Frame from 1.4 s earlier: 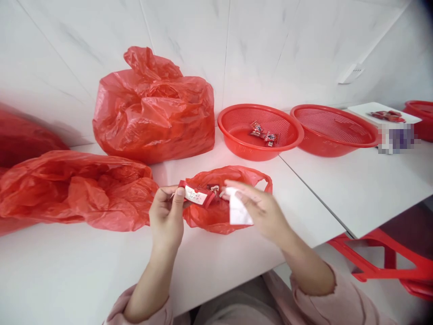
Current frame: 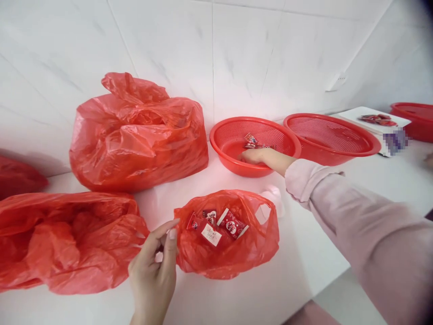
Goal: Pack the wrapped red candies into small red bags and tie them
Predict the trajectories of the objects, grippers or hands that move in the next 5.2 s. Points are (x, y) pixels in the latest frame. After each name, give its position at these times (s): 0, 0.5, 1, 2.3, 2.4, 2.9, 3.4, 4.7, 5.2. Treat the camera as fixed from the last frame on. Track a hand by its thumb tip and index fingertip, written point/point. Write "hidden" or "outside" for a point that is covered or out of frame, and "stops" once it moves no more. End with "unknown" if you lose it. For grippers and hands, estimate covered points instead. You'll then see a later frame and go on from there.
small red plastic bag: (227, 235) (228, 242) (233, 254) (224, 241) (224, 241) (221, 262) (200, 263) outside outside
red candy with white edges: hidden (248, 158) (229, 189) (227, 217) (227, 217) hidden hidden hidden hidden
left hand: (175, 230)/(175, 223) (177, 227)/(175, 216) (185, 237)/(184, 223) (186, 237)/(180, 236) (184, 236)/(179, 244) (84, 203)/(98, 229) unknown

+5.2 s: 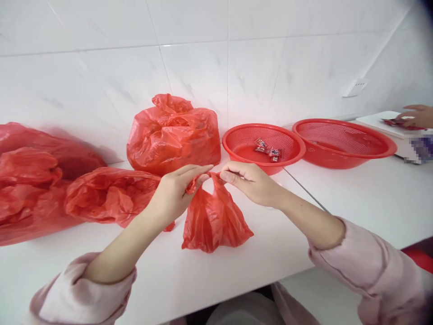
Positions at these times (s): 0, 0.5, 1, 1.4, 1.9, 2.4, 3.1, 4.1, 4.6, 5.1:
small red plastic bag: (213, 219) (220, 208) (223, 214) (222, 228) (223, 226) (223, 222) (212, 222) (209, 229) (210, 232) (211, 237)
red plastic basket: (343, 143) (343, 143) (343, 143) (343, 143) (343, 143) (343, 143) (343, 143) (339, 135) (375, 98) hidden
left hand: (204, 177)/(213, 170) (190, 201)/(196, 209) (206, 197)/(205, 206) (209, 214)/(212, 216) (209, 214)/(211, 216) (201, 209)/(206, 214) (194, 200)/(204, 206) (201, 213)/(200, 221) unknown
right hand: (222, 173)/(223, 185) (244, 183)/(243, 189) (231, 191)/(232, 194) (228, 203)/(229, 204) (229, 201)/(230, 206) (237, 196)/(239, 203) (229, 192)/(228, 195) (359, 133)/(366, 133) (376, 119)/(380, 113) unknown

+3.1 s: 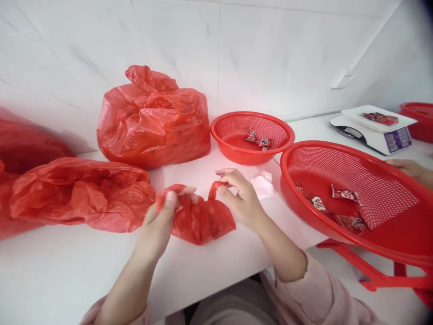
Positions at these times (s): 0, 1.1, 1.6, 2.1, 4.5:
small red plastic bag: (202, 219) (199, 225) (200, 229) (201, 234) (211, 219)
red plastic basket: (359, 199) (327, 127) (366, 90) hidden (324, 109)
left hand: (181, 196)/(193, 202) (190, 209)/(189, 217) unknown
right hand: (220, 185)/(220, 189) (346, 124)/(353, 125) (364, 111)/(368, 104) unknown

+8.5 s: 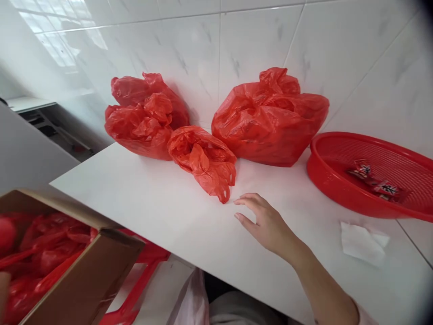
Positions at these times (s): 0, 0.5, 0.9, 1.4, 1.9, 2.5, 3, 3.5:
small red plastic bag: (212, 173) (211, 173) (227, 168) (358, 228) (410, 284) (349, 287) (306, 234) (326, 238)
right hand: (240, 213)/(234, 205) (228, 177)/(228, 167) (250, 165)/(244, 160) outside (425, 257)/(416, 248) (361, 231)/(362, 204) (396, 248)/(388, 230) (312, 246)/(300, 236)

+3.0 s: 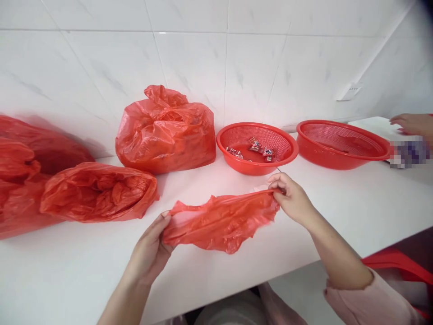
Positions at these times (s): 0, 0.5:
small red plastic bag: (222, 221) (233, 216)
left hand: (175, 216)/(176, 213) (211, 221)/(218, 214)
right hand: (272, 195)/(265, 186) (230, 227)/(222, 225)

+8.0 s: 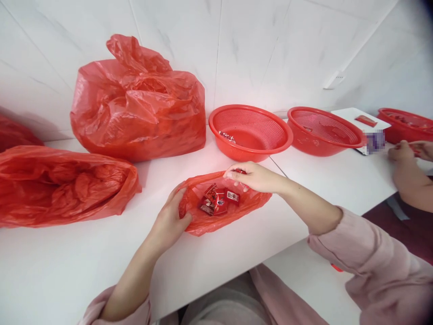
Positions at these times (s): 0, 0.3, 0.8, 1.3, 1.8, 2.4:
white tissue: (260, 173) (260, 173) (260, 173) (260, 173) (250, 183) (230, 204)
small red plastic bag: (220, 203) (220, 203) (219, 201) (211, 193) stops
red and white wrapped candy: (233, 197) (233, 197) (232, 196) (243, 201) (227, 193) hidden
left hand: (187, 212)/(194, 186) (187, 212)/(194, 187) (196, 204)/(198, 192) (240, 213)/(233, 191) (234, 203)/(233, 198) (239, 220)/(243, 221)
right hand: (227, 175)/(224, 180) (225, 175)/(221, 178) (233, 198)/(230, 194) (238, 182)/(245, 198) (265, 179)/(262, 177) (227, 201)/(228, 184)

